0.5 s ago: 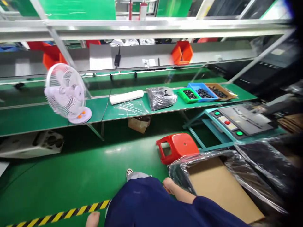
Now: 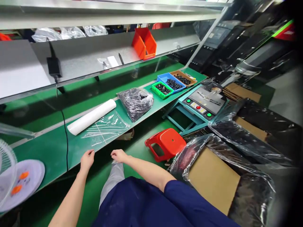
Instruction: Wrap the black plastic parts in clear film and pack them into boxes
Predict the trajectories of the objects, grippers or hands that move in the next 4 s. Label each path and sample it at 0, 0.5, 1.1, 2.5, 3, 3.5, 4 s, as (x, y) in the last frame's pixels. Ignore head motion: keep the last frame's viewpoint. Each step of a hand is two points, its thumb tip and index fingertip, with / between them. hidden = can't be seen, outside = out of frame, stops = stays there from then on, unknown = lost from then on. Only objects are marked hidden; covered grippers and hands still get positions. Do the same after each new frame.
roll of clear film: (92, 117) (93, 115) (90, 112) (89, 113) (89, 112) (91, 109) (91, 111)
left hand: (92, 153)/(93, 153) (89, 122)/(86, 118) (83, 109)/(80, 111) (76, 99)/(74, 102) (78, 100)/(78, 104) (84, 106)/(82, 107) (87, 119)/(79, 113)
right hand: (112, 158)/(110, 157) (103, 136)/(103, 138) (105, 140)/(104, 142) (116, 158)/(116, 161) unknown

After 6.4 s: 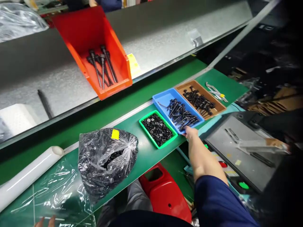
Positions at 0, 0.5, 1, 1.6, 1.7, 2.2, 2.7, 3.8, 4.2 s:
blue plastic tray: (178, 110) (141, 151) outside outside outside outside outside outside outside
bunch of black plastic rods: (181, 114) (143, 156) outside outside outside outside outside outside outside

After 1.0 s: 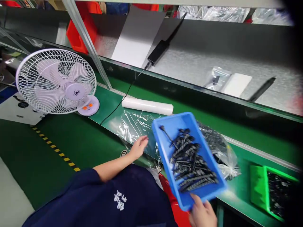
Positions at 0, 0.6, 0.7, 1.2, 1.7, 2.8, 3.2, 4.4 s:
blue plastic tray: (188, 159) (127, 130) (122, 129) (107, 116) (107, 113) (111, 114) stops
bunch of black plastic rods: (190, 161) (128, 130) (123, 129) (104, 113) (106, 111) (112, 109) (111, 107) (150, 123)
black power cord: (122, 100) (122, 88) (121, 85) (117, 83) (123, 85) (121, 83) stops
left hand: (146, 139)/(147, 137) (103, 107)/(101, 105) (101, 105)/(99, 104) (99, 105)/(98, 101) (108, 106)/(107, 106) (114, 110)/(115, 111) (112, 113)/(114, 109) (143, 126)/(149, 113)
right hand: (179, 186)/(183, 189) (134, 153)/(136, 155) (130, 150)/(132, 152) (108, 134)/(108, 136) (110, 126)/(112, 127) (111, 112)/(115, 113) (111, 112)/(116, 112) (142, 135)/(144, 137)

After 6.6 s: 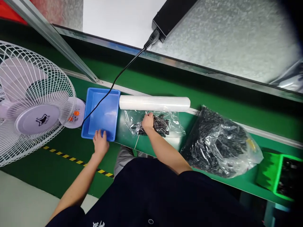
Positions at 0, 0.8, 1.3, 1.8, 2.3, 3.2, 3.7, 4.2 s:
roll of clear film: (154, 103) (154, 103) (154, 123) (154, 127) (154, 117) (156, 115) (159, 117) (159, 117)
bunch of black plastic rods: (155, 125) (151, 122) (153, 139) (150, 144) (153, 142) (154, 143) (156, 143) (163, 141)
left hand: (107, 141)/(108, 133) (147, 130)/(148, 118) (146, 145)/(148, 137) (151, 153)/(155, 139) (151, 149)/(156, 137) (153, 150)/(157, 137) (153, 150)/(157, 138) (156, 149)/(157, 139)
right hand: (145, 120)/(144, 116) (159, 130)/(152, 116) (161, 146)/(155, 135) (157, 154)/(154, 138) (186, 120)/(190, 118) (176, 123)/(179, 123) (168, 136)/(167, 136) (168, 138)/(168, 130)

